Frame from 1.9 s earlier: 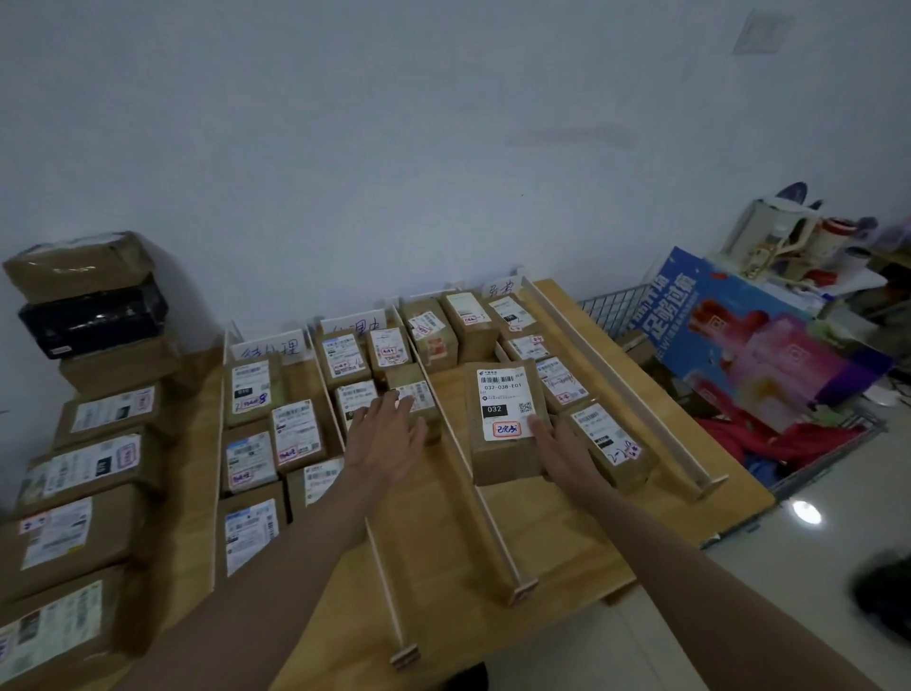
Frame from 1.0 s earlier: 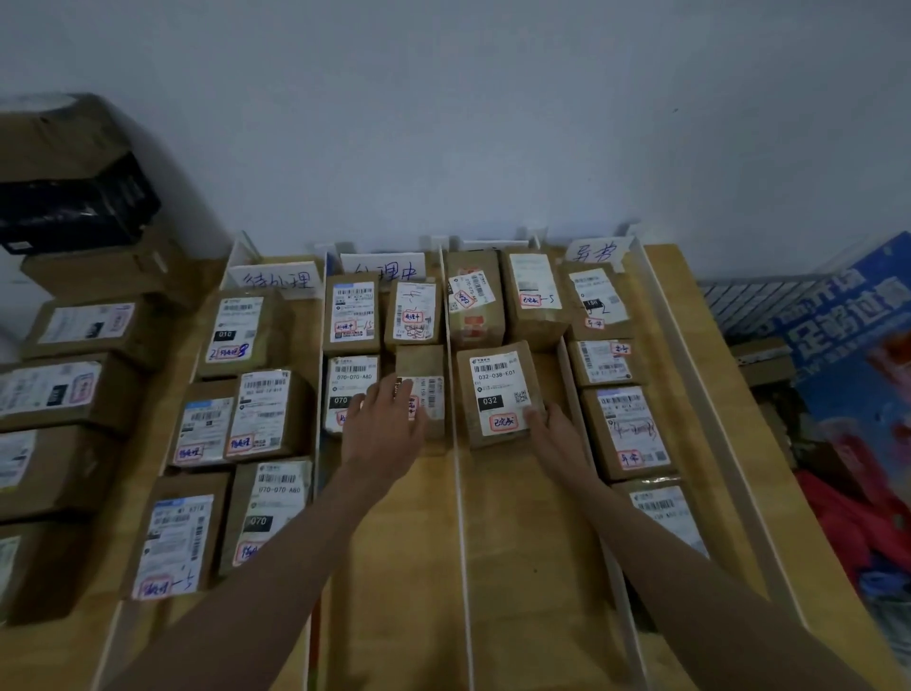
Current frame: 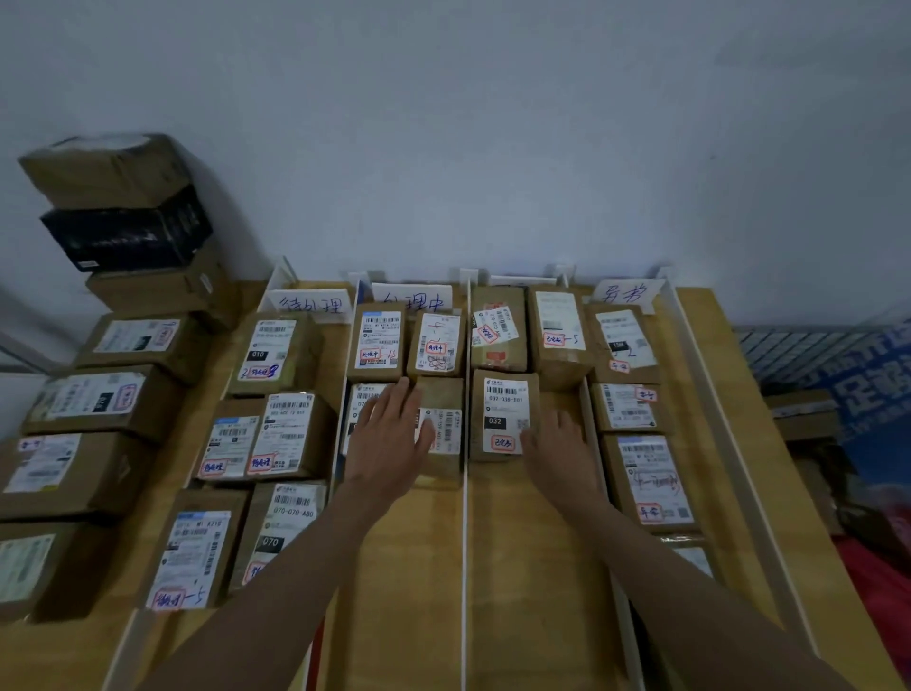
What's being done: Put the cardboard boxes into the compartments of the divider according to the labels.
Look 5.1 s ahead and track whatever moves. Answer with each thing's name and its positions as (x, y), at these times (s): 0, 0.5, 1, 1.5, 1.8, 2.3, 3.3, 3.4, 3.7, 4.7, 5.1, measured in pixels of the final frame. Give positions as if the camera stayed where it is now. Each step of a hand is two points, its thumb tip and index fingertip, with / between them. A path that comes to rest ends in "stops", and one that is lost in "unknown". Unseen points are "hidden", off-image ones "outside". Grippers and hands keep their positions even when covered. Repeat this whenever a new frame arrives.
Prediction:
taped brown cardboard box with white 060 label: (107, 171) (107, 171) (107, 171) (107, 171) (107, 171) (107, 171) (117, 171) (129, 172) (111, 157) (76, 300) (132, 351)
left hand: (427, 418)/(417, 385) (372, 465)/(355, 428) (131, 617)/(137, 548) outside outside outside (1, 166)/(7, 156) (20, 163)/(28, 155) outside/(3, 157) outside outside/(29, 360)
right hand: (526, 429)/(535, 422) (488, 437)/(489, 396) (299, 513)/(307, 457) (46, 591)/(70, 524) outside outside/(16, 371) (75, 173)/(106, 156) (83, 172)/(121, 148) (59, 154)/(113, 138) outside/(53, 296) (38, 362)/(112, 363)

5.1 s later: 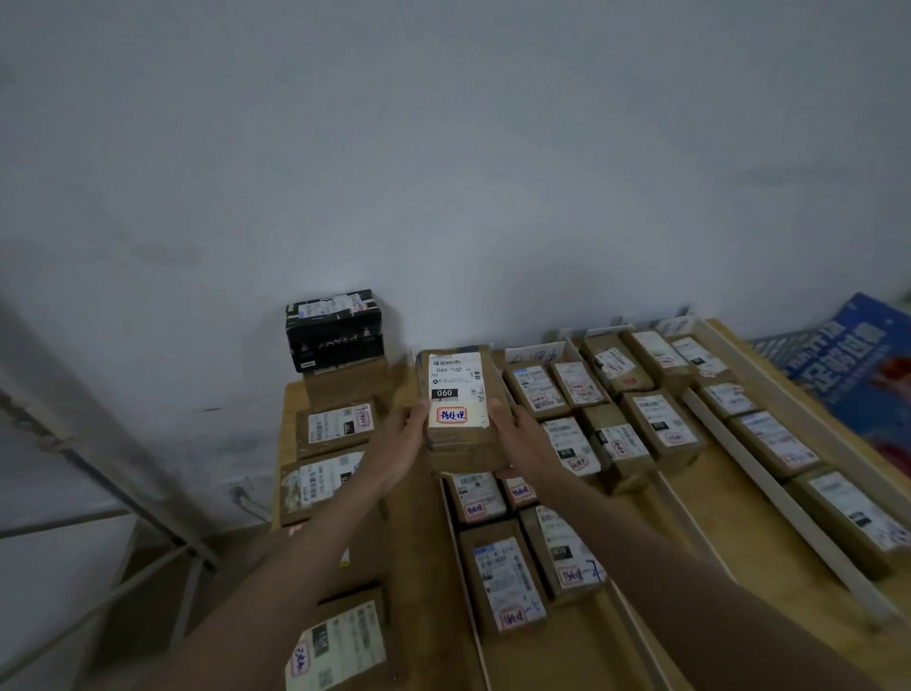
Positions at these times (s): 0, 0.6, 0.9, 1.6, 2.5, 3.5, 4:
taped brown cardboard box with white 060 label: (460, 405) (614, 462) (671, 519) outside (551, 668) (520, 646) (520, 650)
left hand: (428, 397)/(442, 411) (585, 471)/(582, 502) (647, 538)/(627, 538) outside outside outside (468, 633)/(447, 619)
right hand: (493, 398)/(497, 403) (669, 461)/(650, 473) (739, 520)/(716, 523) outside (594, 674)/(592, 680) (553, 656)/(565, 641) (552, 593)/(549, 549)

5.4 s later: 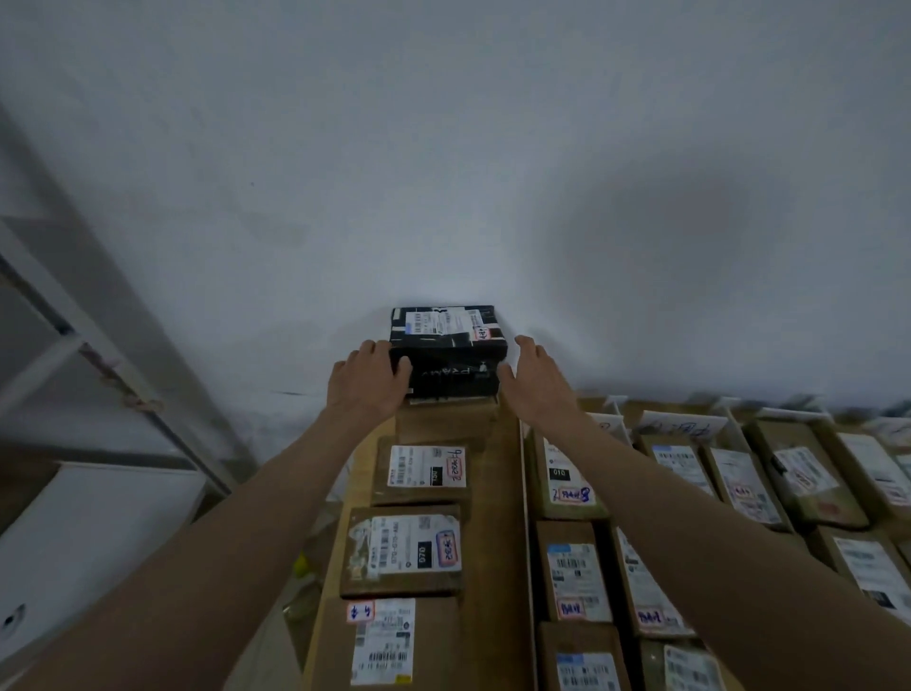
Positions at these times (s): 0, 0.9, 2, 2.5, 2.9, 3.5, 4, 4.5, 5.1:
black box with white label: (448, 349) (459, 395) (743, 664) outside outside outside outside outside outside
left hand: (404, 353)/(387, 348) (401, 355)/(394, 354) (746, 681)/(702, 597) outside outside outside outside outside outside/(784, 690)
right hand: (501, 361)/(514, 341) (542, 381)/(550, 398) outside outside outside outside outside outside outside

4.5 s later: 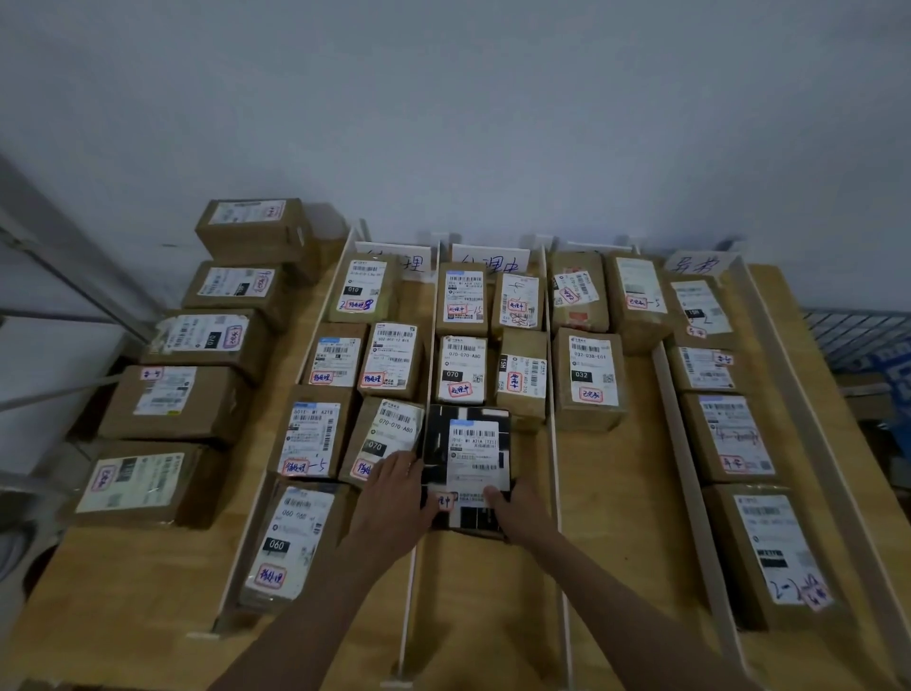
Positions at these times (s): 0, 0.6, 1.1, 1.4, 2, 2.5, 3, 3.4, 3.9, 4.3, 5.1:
brown cardboard box with white barcode label: (253, 228) (253, 228) (253, 228) (253, 228) (253, 228) (253, 228) (250, 224) (264, 222) (235, 223) (253, 222) (400, 339)
left hand: (433, 487)/(428, 466) (393, 415)/(378, 383) (88, 433)/(70, 393) outside outside (66, 268)/(75, 254) (173, 222)/(176, 221) (206, 210)/(207, 220) (159, 169)/(175, 179) (176, 176)/(192, 185) (306, 337)/(325, 325)
right hand: (484, 489)/(496, 490) (485, 401)/(498, 373) (276, 376)/(287, 333) (103, 419)/(123, 366) (88, 364)/(109, 335) (179, 256)/(198, 236) (244, 219)/(262, 213) (258, 217)/(278, 203) (215, 202)/(254, 216) (226, 211)/(253, 225) (379, 343)/(417, 368)

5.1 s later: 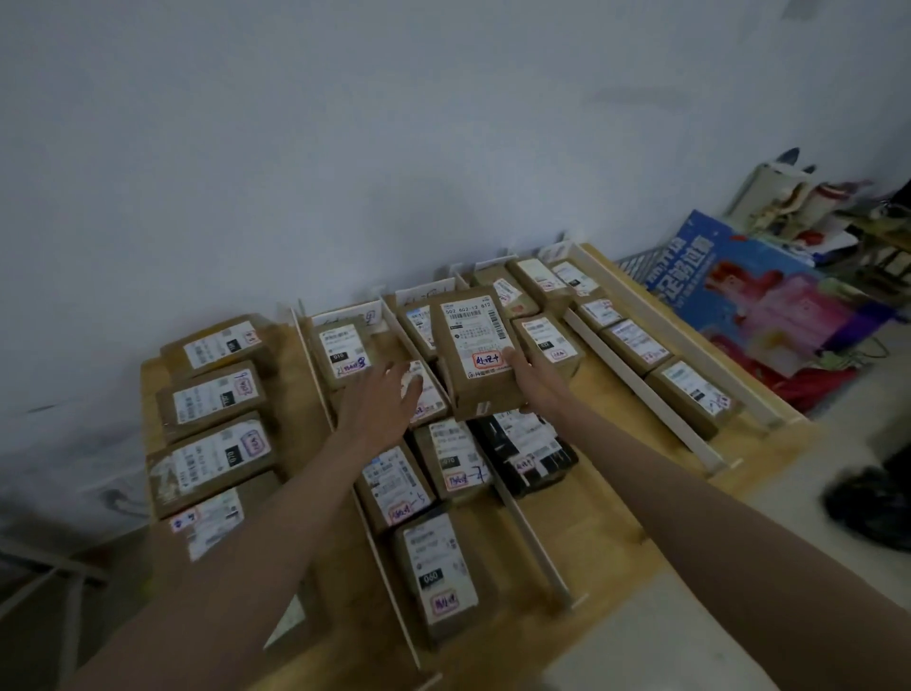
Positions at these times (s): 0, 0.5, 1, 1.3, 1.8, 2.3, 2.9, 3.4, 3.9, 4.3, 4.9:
brown cardboard box with white barcode label: (477, 349) (602, 393) (622, 481) (613, 520) (589, 526) (568, 531) (577, 533) stops
brown cardboard box with yellowish label: (289, 621) (289, 621) (289, 621) (289, 621) (289, 621) (289, 621) (289, 621) (289, 621) (289, 621) (259, 621) (273, 625)
left hand: (417, 375)/(407, 368) (547, 438)/(528, 424) (573, 504)/(554, 489) (571, 545)/(548, 526) (592, 593)/(576, 591) (580, 601)/(565, 585) (539, 539)/(508, 523) (403, 624)/(359, 617) outside/(195, 689) (188, 682)/(176, 660) (215, 671)/(188, 659)
right hand: (504, 341)/(508, 359) (643, 396)/(633, 404) (661, 482)/(657, 485) (653, 521)/(648, 516) (624, 529)/(616, 528) (598, 532)/(590, 534) (598, 488)/(578, 455) (485, 509)/(463, 467) (365, 570)/(345, 535) (306, 618)/(303, 585) (314, 613)/(298, 581)

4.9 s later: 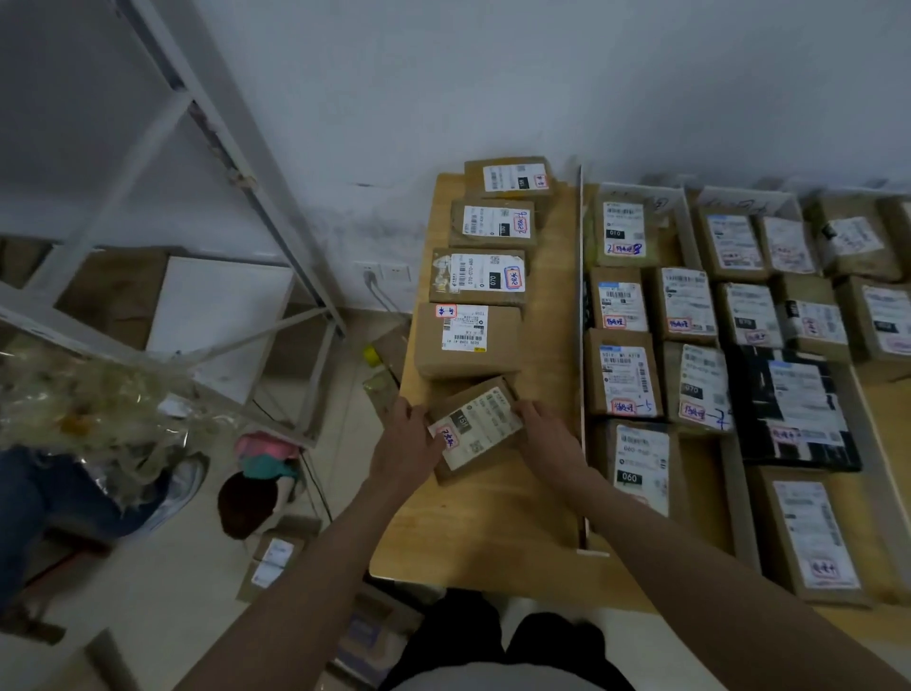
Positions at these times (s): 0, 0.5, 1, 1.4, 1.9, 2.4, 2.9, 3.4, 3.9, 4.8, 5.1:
brown cardboard box with yellowish label: (475, 426) (494, 447) (529, 407) (622, 364) (842, 416) outside outside outside outside outside outside
left hand: (443, 429)/(425, 410) (462, 442)/(453, 437) (502, 412)/(487, 415) (603, 360)/(578, 358) (818, 402)/(779, 382) outside outside outside outside outside outside
right hand: (520, 437)/(515, 406) (518, 455)/(536, 457) (561, 416)/(570, 397) (675, 383)/(665, 377) outside/(887, 448) outside outside outside outside outside outside

